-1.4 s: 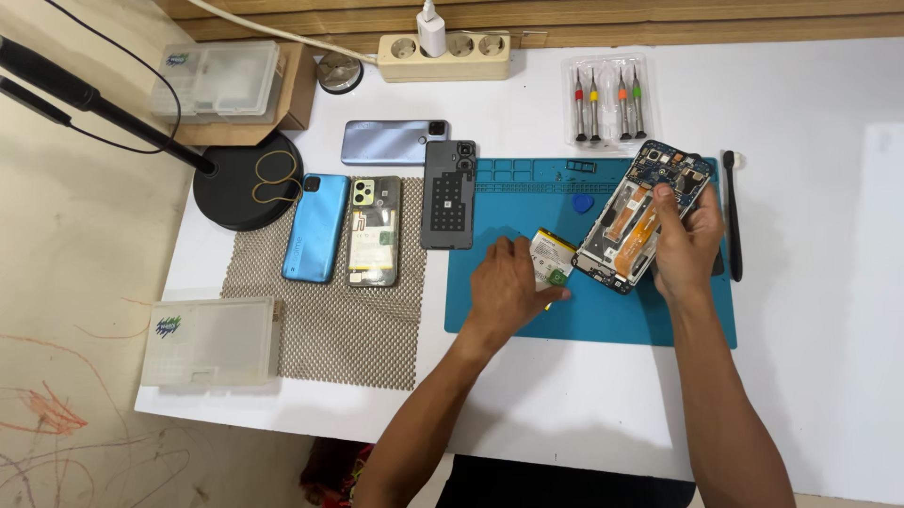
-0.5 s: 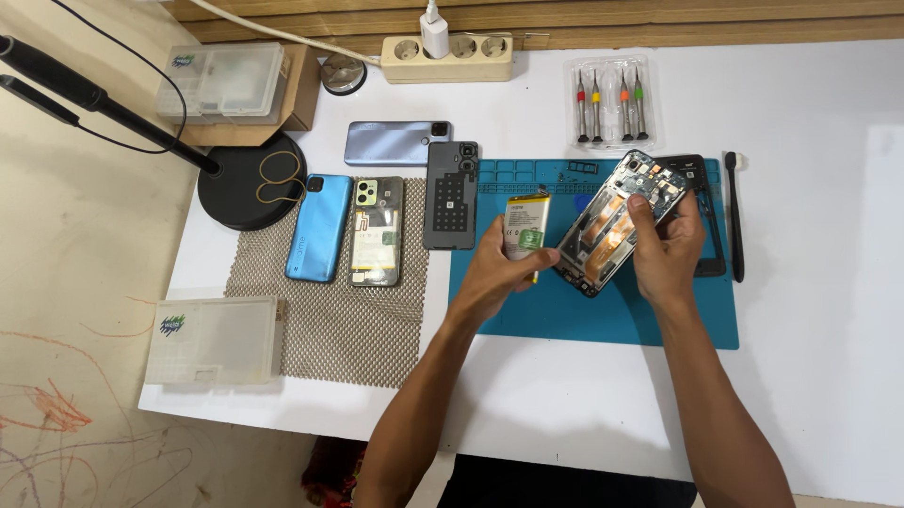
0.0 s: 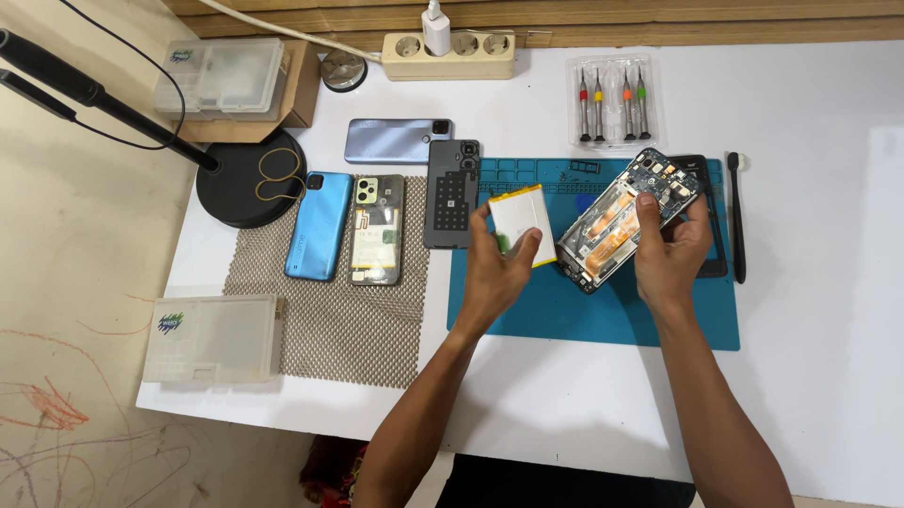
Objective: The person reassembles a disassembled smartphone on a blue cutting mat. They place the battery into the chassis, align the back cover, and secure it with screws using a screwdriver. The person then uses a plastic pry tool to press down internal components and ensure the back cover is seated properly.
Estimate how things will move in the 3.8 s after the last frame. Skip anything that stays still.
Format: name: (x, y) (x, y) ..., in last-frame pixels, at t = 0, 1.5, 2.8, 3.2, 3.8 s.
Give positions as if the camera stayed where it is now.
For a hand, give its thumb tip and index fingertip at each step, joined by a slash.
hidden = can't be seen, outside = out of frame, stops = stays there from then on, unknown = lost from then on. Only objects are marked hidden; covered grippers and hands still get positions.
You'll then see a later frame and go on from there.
white and yellow phone battery: (521, 227) (574, 235) (572, 237) (573, 236) (556, 243)
open smartphone chassis with circuit board: (626, 220) (602, 220) (596, 224) (592, 223) (571, 224)
left hand: (534, 233)/(499, 205) (586, 267)/(583, 244) (599, 268)/(585, 227) (598, 274)/(585, 228) (555, 241)/(557, 225)
right hand: (645, 197)/(654, 190) (620, 210)/(628, 205) (619, 212)/(628, 203) (634, 218)/(625, 201) (590, 231)/(588, 200)

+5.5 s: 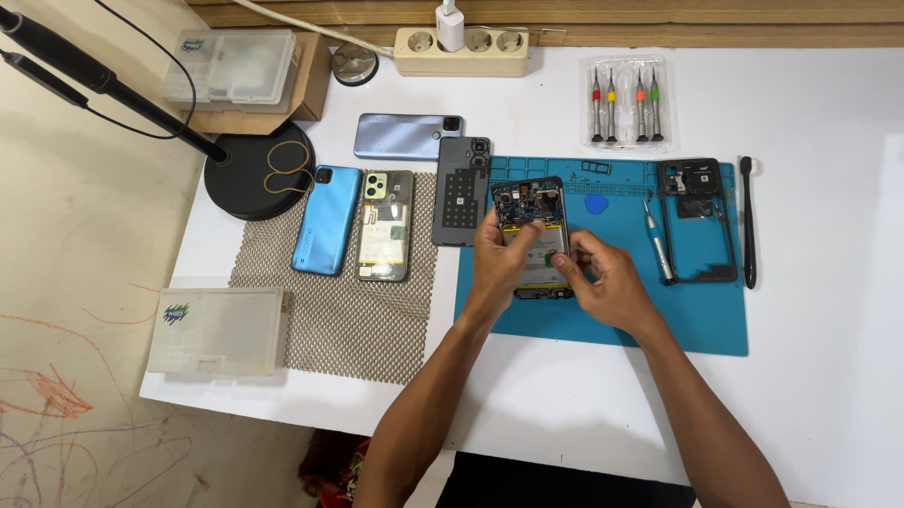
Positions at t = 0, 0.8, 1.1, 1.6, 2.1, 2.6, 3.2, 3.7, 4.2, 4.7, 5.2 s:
white and yellow phone battery: (537, 255) (558, 238) (566, 232) (573, 223) (572, 225) (551, 252) (565, 262) (568, 265) (569, 266) (558, 259) (558, 252)
open smartphone chassis with circuit board: (534, 238) (559, 221) (569, 213) (573, 207) (571, 208) (548, 235) (565, 244) (568, 245) (569, 246) (556, 242) (559, 236)
left hand: (538, 227)/(534, 218) (552, 241)/(554, 221) (546, 234)/(557, 214) (539, 228)/(557, 203) (551, 246)/(550, 221) (551, 223)/(554, 214) (571, 239)/(573, 223) (575, 241)/(575, 229) (575, 240)/(575, 229) (562, 230)/(561, 224) (557, 239)/(550, 225)
right hand: (554, 261)/(553, 257) (575, 239)/(569, 233) (583, 234)/(578, 225) (586, 234)/(581, 207) (586, 234)/(586, 206) (580, 236)/(573, 239) (591, 229)/(580, 218) (593, 231)/(584, 225) (592, 231)/(583, 227) (573, 243)/(564, 231) (572, 240)/(566, 234)

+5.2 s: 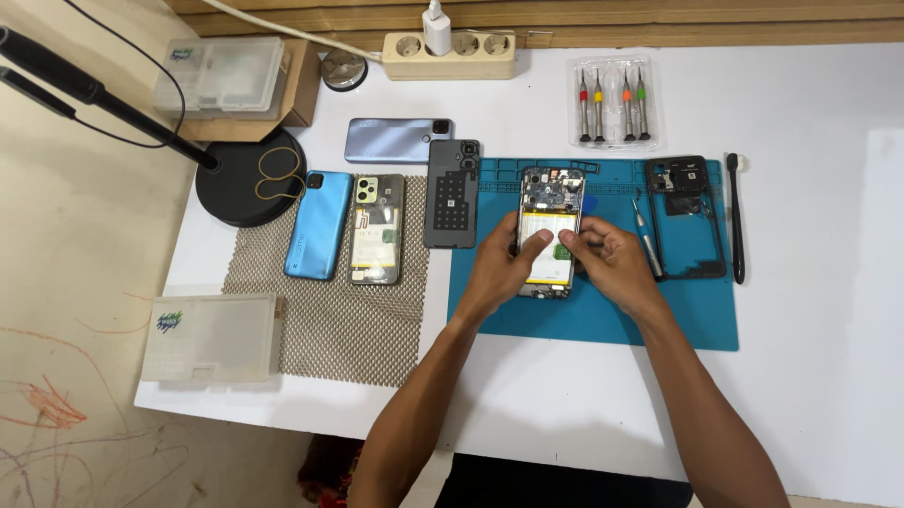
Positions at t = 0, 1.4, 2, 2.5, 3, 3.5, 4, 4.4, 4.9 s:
white and yellow phone battery: (548, 248) (556, 260) (564, 262) stops
open smartphone chassis with circuit board: (549, 233) (560, 256) stops
black phone back frame: (684, 217) (656, 193) (604, 214) (570, 194) (561, 185) (578, 199) (588, 211) (578, 214) (567, 213)
small side button with flex cable: hidden hidden (698, 207) (698, 207) (695, 204) (613, 234) (601, 236) hidden hidden
left hand: (547, 235)/(541, 222) (554, 257)/(560, 222) (575, 220)/(561, 186) (556, 219)/(565, 199) (563, 223)/(569, 202) (580, 244)/(577, 213) (585, 253)/(594, 235) (579, 242)/(589, 236) (556, 224)/(570, 223)
right hand: (562, 236)/(557, 231) (673, 215)/(695, 200) (619, 230)/(636, 223) (632, 225)/(638, 218) (694, 212)/(698, 208) (622, 237)/(618, 230) (602, 243)/(605, 231) (588, 252)/(596, 230) (593, 254)/(598, 234)

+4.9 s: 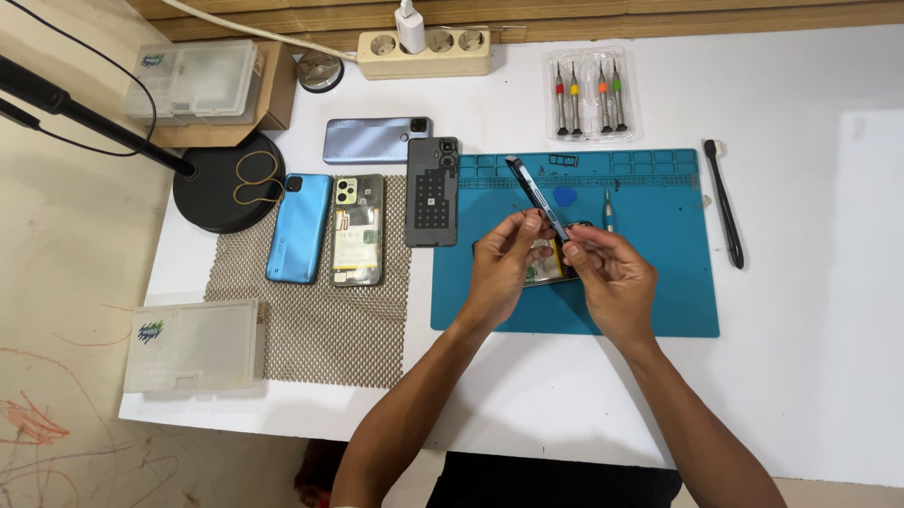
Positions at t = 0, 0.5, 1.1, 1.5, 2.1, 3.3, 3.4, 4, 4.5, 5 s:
black phone back frame: (544, 210) (543, 211) (547, 210) (549, 208) (547, 194) (556, 213) (555, 217) (565, 247) (556, 255) (558, 247)
small side button with flex cable: hidden hidden hidden hidden hidden hidden hidden (539, 236) (518, 232) (517, 232)
left hand: (534, 221)/(548, 219) (540, 225)/(551, 219) (544, 230)/(554, 223) (552, 239)/(555, 222) (550, 239)/(548, 223) (550, 255)/(563, 235) (546, 254)/(555, 236) (528, 236)/(542, 235) (527, 237)/(521, 217) (524, 237)/(521, 212)
right hand: (572, 250)/(575, 229) (566, 255)/(567, 233) (565, 255)/(563, 234) (566, 254)/(564, 235) (560, 260)/(562, 238) (583, 247)/(577, 226) (586, 245)/(597, 212) (625, 231)/(631, 203) (612, 229)/(617, 207) (618, 223)/(621, 206)

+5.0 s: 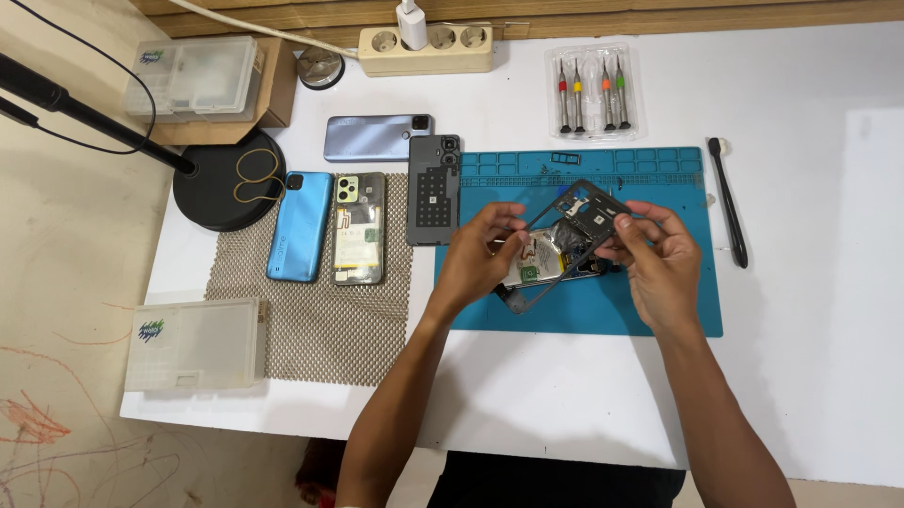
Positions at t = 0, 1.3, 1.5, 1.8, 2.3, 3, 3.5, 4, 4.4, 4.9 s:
black phone back frame: (561, 246) (621, 183) (617, 231) (623, 280) (596, 281) (597, 279) (600, 281) (599, 279) (599, 281) (580, 261)
small side button with flex cable: (520, 230) (531, 232) (540, 217) (570, 249) (598, 273) (600, 268) (600, 268) (602, 265) (602, 270) (580, 254)
left hand: (526, 235)/(524, 210) (524, 237)/(526, 233) (530, 228)/(530, 230) (563, 252)/(566, 255) (595, 282)/(596, 277) (595, 277)/(606, 278) (595, 272)/(602, 275) (597, 277)/(608, 275) (594, 277)/(610, 276) (572, 264)/(577, 262)
right hand: (622, 221)/(624, 205) (682, 201)/(692, 173) (674, 209)/(676, 180) (687, 215)/(651, 217) (631, 224)/(625, 216) (636, 220)/(627, 220) (643, 221)/(632, 220) (640, 219)/(629, 218) (636, 220)/(628, 217) (625, 226)/(619, 206)

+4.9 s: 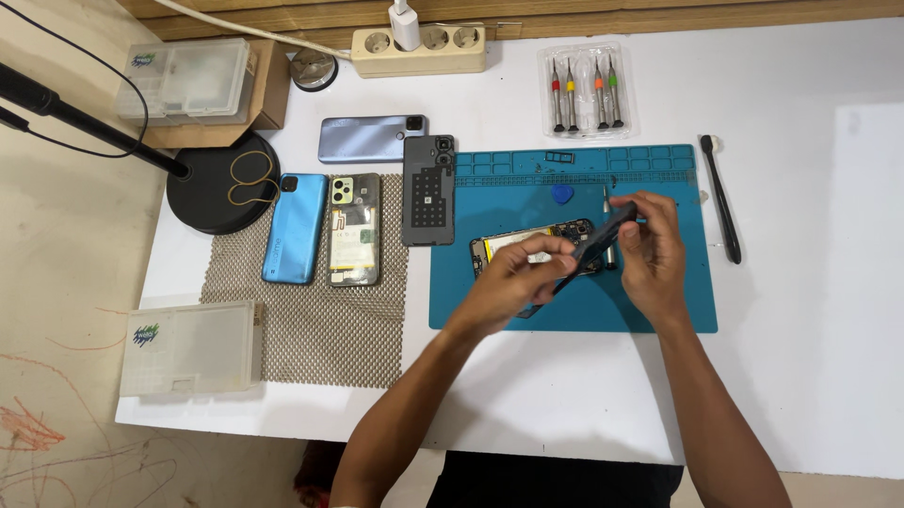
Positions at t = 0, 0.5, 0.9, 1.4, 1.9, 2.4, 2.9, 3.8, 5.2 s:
black phone back frame: (578, 261) (568, 271) (564, 276) (560, 277) (560, 280) (560, 280) (555, 269) (538, 255) (540, 256)
left hand: (570, 264)/(575, 261) (559, 250)/(557, 262) (557, 253)/(560, 264) (565, 255)/(560, 235) (585, 319)/(583, 254) (581, 318)/(573, 256) (575, 305)/(563, 245) (551, 289)/(538, 235) (545, 289)/(529, 233)
right hand: (623, 226)/(617, 206) (585, 251)/(588, 231) (576, 254)/(577, 239) (586, 249)/(587, 235) (590, 256)/(595, 244) (588, 258)/(593, 247) (590, 249)/(584, 234) (571, 244)/(562, 223) (546, 291)/(555, 228)

